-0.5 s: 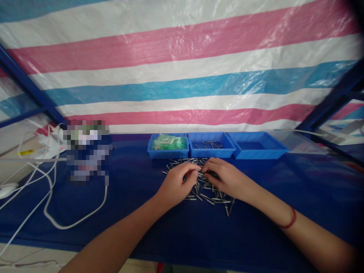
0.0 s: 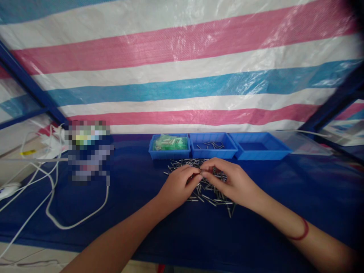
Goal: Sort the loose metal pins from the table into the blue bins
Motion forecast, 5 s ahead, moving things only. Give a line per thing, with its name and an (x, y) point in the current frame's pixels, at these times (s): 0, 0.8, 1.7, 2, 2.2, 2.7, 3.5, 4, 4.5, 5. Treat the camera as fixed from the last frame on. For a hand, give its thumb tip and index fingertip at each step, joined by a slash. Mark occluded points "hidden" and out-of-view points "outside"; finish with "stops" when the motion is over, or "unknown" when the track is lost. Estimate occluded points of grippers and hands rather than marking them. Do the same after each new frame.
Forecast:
left hand: (201, 177)/(203, 179) (199, 174)/(197, 176) (198, 176)/(201, 179) (198, 177)/(201, 179) (198, 177)/(200, 180) (199, 179)/(201, 182) (199, 178)/(201, 181) (195, 179)/(199, 178) (204, 186)/(203, 183) (203, 177)/(204, 180)
right hand: (207, 174)/(203, 174) (208, 173)/(204, 174) (211, 190)/(209, 188) (211, 187)/(211, 190) (211, 188)/(210, 189) (212, 186)/(210, 190) (212, 183)/(211, 188) (211, 185)/(210, 189) (206, 184)/(207, 187) (207, 173)/(203, 172)

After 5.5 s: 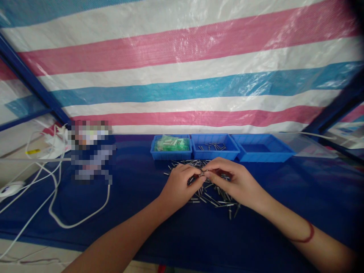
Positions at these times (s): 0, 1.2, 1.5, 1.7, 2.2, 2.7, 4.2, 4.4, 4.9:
left hand: (205, 178)/(203, 181) (197, 189)/(187, 165) (200, 190)/(188, 165) (202, 190)/(191, 165) (208, 191)/(198, 167) (211, 194)/(200, 167) (200, 175)/(203, 167) (200, 174)/(204, 175) (200, 173)/(202, 173)
right hand: (208, 174)/(203, 173) (212, 177)/(208, 177) (213, 167)/(209, 165) (209, 168)/(204, 167) (205, 164)/(201, 163) (205, 164)/(201, 166) (206, 170)/(204, 171) (204, 172)/(201, 173) (205, 172)/(198, 169)

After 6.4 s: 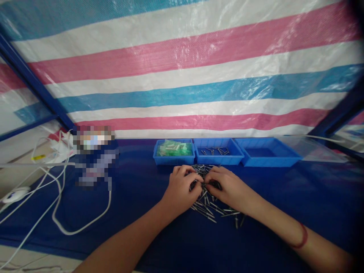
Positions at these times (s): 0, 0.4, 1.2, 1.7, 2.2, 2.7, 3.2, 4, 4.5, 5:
metal pin: hidden (205, 175) (204, 179) (219, 148) hidden hidden hidden hidden hidden hidden
left hand: (198, 183)/(203, 182) (205, 185)/(205, 177) (206, 183)/(205, 182) (199, 174)/(199, 168) (190, 175)/(194, 176) (196, 180)/(199, 180) (201, 181)/(202, 177) (208, 185)/(205, 190) (208, 187)/(206, 189) (203, 178)/(201, 180)
right hand: (209, 185)/(205, 186) (210, 177)/(207, 176) (211, 180)/(206, 181) (224, 154)/(223, 152) (213, 180)/(211, 183) (212, 179)/(211, 181) (212, 177)/(207, 177) (209, 182)/(208, 183) (208, 186)/(206, 186) (211, 178)/(206, 179)

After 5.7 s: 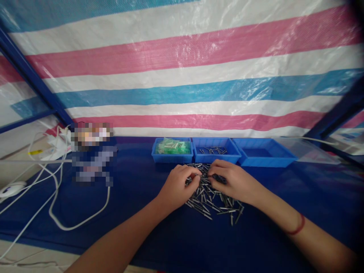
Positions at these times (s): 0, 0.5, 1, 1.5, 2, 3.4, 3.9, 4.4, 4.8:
metal pin: hidden (204, 174) (203, 177) (201, 175) (215, 151) hidden hidden hidden hidden
left hand: (198, 178)/(202, 178) (201, 181)/(204, 175) (205, 184)/(203, 187) (201, 178)/(199, 182) (202, 181)/(203, 181) (204, 188)/(203, 171) (205, 191)/(203, 174) (205, 190)/(203, 174) (202, 178)/(202, 169)
right hand: (213, 179)/(210, 180) (211, 177)/(207, 178) (208, 180)/(206, 179) (209, 179)/(203, 177) (221, 153)/(221, 152) (212, 179)/(212, 182) (210, 177)/(209, 179) (213, 175)/(212, 178) (214, 173)/(215, 175)

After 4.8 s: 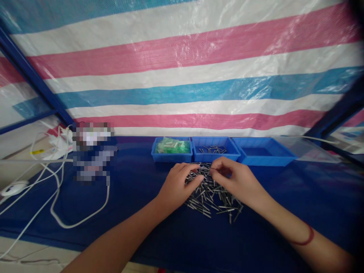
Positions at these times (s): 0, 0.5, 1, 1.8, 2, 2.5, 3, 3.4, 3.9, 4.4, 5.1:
metal pin: (210, 171) (202, 174) (201, 169) (214, 147) hidden hidden hidden hidden hidden hidden hidden
metal pin: hidden hidden hidden hidden hidden hidden hidden (202, 168) (201, 172) (200, 171) (206, 154)
left hand: (201, 177)/(201, 168) (200, 175)/(201, 175) (198, 174)/(200, 172) (202, 181)/(205, 174) (196, 177)/(201, 173) (196, 177)/(199, 176) (197, 179)/(201, 179) (203, 182)/(202, 175) (202, 177)/(200, 175) (199, 175)/(199, 170) (193, 170)/(189, 153)
right hand: (213, 172)/(213, 174) (204, 177)/(206, 178) (205, 174)/(205, 175) (219, 149)/(220, 146) (220, 155)/(218, 155) (214, 175)/(210, 177) (208, 174)/(206, 176) (207, 172)/(203, 170) (205, 172)/(201, 169) (201, 175)/(195, 178) (211, 161)/(209, 158)

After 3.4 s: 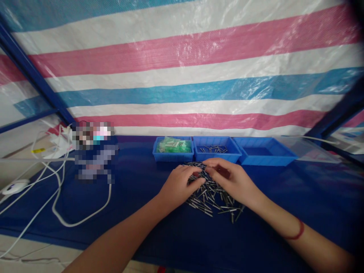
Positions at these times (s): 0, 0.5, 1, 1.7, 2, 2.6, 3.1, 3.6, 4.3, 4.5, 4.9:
metal pin: (204, 168) (203, 171) (202, 170) (207, 153) (213, 149) hidden hidden hidden hidden hidden hidden
left hand: (205, 182)/(204, 174) (204, 176)/(202, 174) (202, 174)/(201, 169) (195, 169)/(191, 152) (195, 171)/(199, 164) (206, 190)/(205, 173) (208, 190)/(206, 173) (208, 190)/(207, 174) (208, 190)/(207, 174) (207, 189)/(206, 172) (202, 175)/(203, 171)
right hand: (209, 171)/(205, 169) (207, 171)/(203, 168) (203, 174)/(197, 177) (213, 161)/(211, 157) (221, 154)/(213, 149) (208, 170)/(206, 171) (207, 170)/(204, 169) (210, 171)/(207, 170) (210, 172)/(208, 173) (210, 171)/(207, 173) (207, 174)/(202, 175)

